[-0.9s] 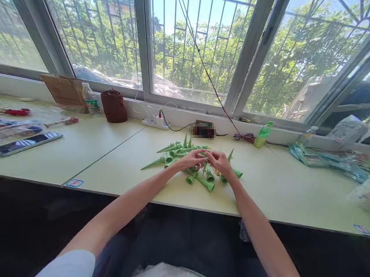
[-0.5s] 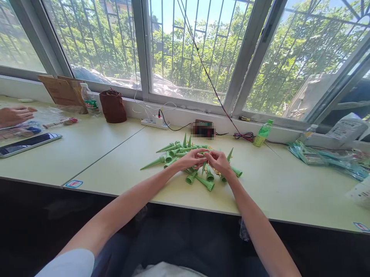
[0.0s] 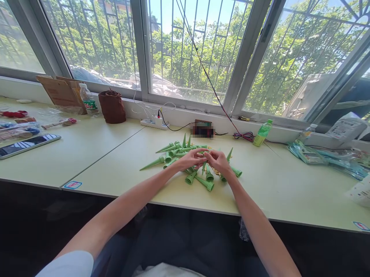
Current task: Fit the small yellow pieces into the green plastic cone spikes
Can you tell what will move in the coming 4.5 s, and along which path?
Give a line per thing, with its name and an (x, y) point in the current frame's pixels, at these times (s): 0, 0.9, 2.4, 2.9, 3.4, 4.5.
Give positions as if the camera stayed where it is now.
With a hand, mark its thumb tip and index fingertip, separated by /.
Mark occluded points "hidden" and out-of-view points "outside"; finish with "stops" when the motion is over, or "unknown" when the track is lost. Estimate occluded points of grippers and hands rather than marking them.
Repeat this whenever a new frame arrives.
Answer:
left hand: (208, 159)/(211, 153) (209, 159)/(206, 149) (208, 158)/(206, 148) (207, 158)/(203, 151) stops
right hand: (205, 153)/(209, 161) (208, 150)/(214, 160) (208, 150)/(214, 161) (206, 162)/(207, 163) (204, 168)/(205, 168) (202, 165)/(205, 167)

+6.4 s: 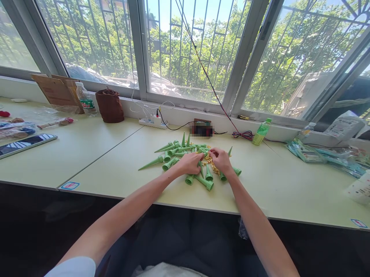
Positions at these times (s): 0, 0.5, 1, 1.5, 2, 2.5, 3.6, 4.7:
green plastic cone spike: (190, 178) (190, 175) (195, 166) (199, 154) (202, 158) (196, 147) (197, 149) (201, 152)
left hand: (197, 168)/(203, 162) (200, 163)/(205, 161) (200, 150)/(202, 150) (204, 152)/(206, 151) (207, 160)/(203, 162) (204, 148)/(195, 152) (206, 149)/(201, 156) (204, 159)/(205, 156)

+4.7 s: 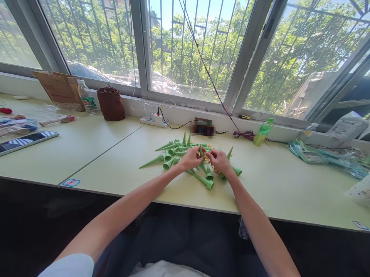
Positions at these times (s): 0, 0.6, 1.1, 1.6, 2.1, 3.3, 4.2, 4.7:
small yellow piece: (206, 153) (207, 152) (208, 152) (211, 148) stops
left hand: (204, 158)/(205, 155) (204, 157)/(205, 151) (205, 155)/(206, 153) (203, 145)/(202, 148) (208, 151)/(205, 147) (209, 149)/(207, 145) (206, 144)/(203, 149) (209, 152)/(205, 144)
right hand: (207, 153)/(209, 159) (206, 151)/(209, 159) (206, 151)/(211, 160) (210, 148)/(211, 155) (210, 148)/(214, 156) (210, 147)/(214, 156) (209, 149)/(211, 155) (211, 146)/(214, 155)

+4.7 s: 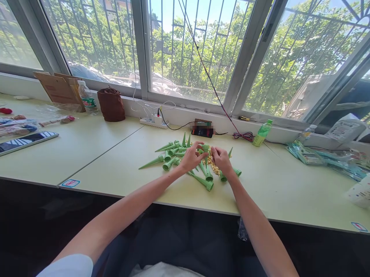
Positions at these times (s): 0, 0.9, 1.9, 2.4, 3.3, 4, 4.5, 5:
green plastic cone spike: (205, 148) (208, 155) (208, 152) (205, 150) (205, 149) (206, 152) (204, 150) (207, 149)
left hand: (209, 153)/(204, 145) (211, 151)/(207, 156) (208, 148)/(207, 161) (210, 154)/(206, 149) (211, 157)/(204, 158) (207, 146)/(205, 160) (211, 155)/(205, 153) (205, 143)/(204, 158)

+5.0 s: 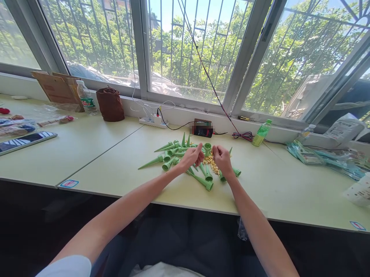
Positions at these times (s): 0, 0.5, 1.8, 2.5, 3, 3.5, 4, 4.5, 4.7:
left hand: (204, 143)/(204, 158) (210, 152)/(206, 158) (210, 154)/(206, 155) (206, 149)/(204, 151) (208, 151)/(206, 155) stops

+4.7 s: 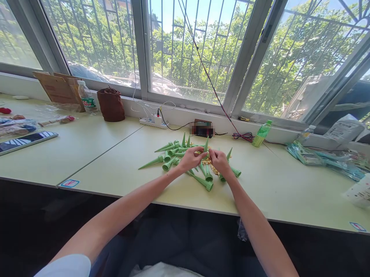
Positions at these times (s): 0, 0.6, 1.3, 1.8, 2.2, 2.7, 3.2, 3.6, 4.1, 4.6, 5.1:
green plastic cone spike: (206, 147) (205, 152) (205, 152) (205, 151) (208, 149) (207, 152) (208, 153) (207, 150) (207, 153) (206, 156) (206, 156)
left hand: (209, 153)/(206, 154) (205, 146)/(203, 152) (209, 152)/(205, 149) (209, 155)/(206, 147) (205, 144)/(204, 155) (205, 146)/(208, 161) (210, 154)/(210, 158) (211, 159)/(213, 154) (207, 158)/(210, 156) (209, 151)/(206, 153) (210, 153)/(206, 151)

